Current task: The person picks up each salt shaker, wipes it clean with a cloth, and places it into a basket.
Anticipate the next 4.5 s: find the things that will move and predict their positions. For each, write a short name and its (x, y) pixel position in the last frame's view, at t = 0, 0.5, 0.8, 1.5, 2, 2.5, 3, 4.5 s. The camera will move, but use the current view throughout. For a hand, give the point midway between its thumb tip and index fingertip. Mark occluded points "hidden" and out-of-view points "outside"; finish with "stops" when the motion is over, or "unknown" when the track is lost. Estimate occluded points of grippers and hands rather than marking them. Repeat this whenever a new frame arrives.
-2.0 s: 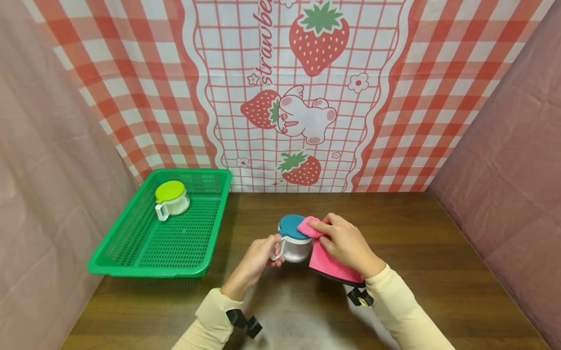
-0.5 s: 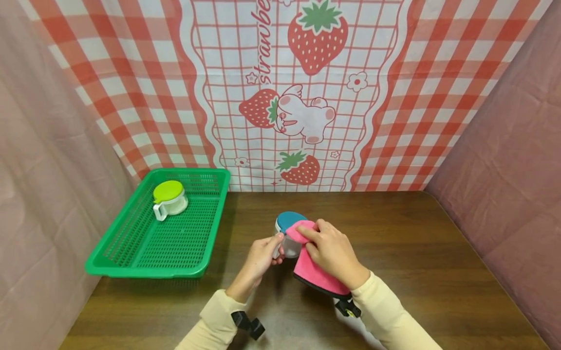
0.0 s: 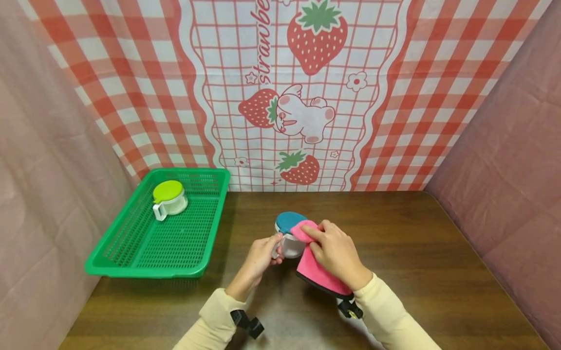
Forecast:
salt shaker with blue lid: (289, 235) (293, 240) (294, 243) (298, 249) (301, 248) (301, 246) (300, 245) (275, 223)
pink cloth with black edge: (317, 262) (325, 261) (330, 261) (335, 256) (338, 252) (338, 251) (339, 250) (355, 252)
left hand: (286, 244) (284, 248) (284, 250) (283, 255) (284, 253) (283, 252) (282, 251) (260, 235)
right hand: (311, 234) (318, 233) (320, 233) (323, 232) (324, 228) (325, 226) (328, 225) (347, 226)

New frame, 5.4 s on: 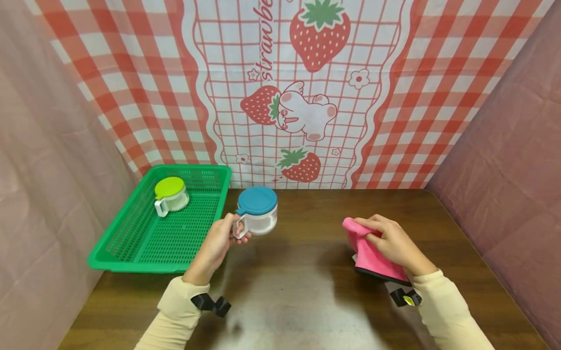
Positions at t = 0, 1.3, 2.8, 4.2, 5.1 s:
salt shaker with blue lid: (258, 211) (224, 194) (191, 185) stops
pink cloth with black edge: (372, 253) (399, 256) (390, 265) (378, 271) (379, 272)
left hand: (244, 225) (212, 209) (183, 198) (177, 190) (183, 189)
right hand: (363, 226) (386, 228) (379, 239) (365, 249) (367, 247)

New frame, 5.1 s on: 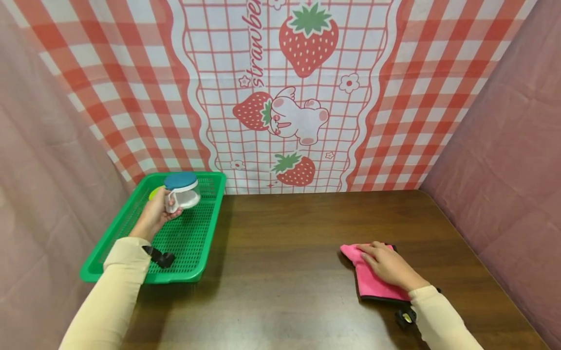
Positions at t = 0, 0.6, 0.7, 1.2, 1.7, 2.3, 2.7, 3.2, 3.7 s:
salt shaker with blue lid: (182, 191) (190, 194) (190, 194) (194, 196) (199, 199) stops
left hand: (177, 196) (185, 199) (186, 199) (190, 201) (195, 202) (198, 201) (199, 207) (199, 213) unknown
right hand: (363, 250) (364, 255) (363, 255) (362, 258) (362, 258) (362, 258) (363, 258) (364, 262) unknown

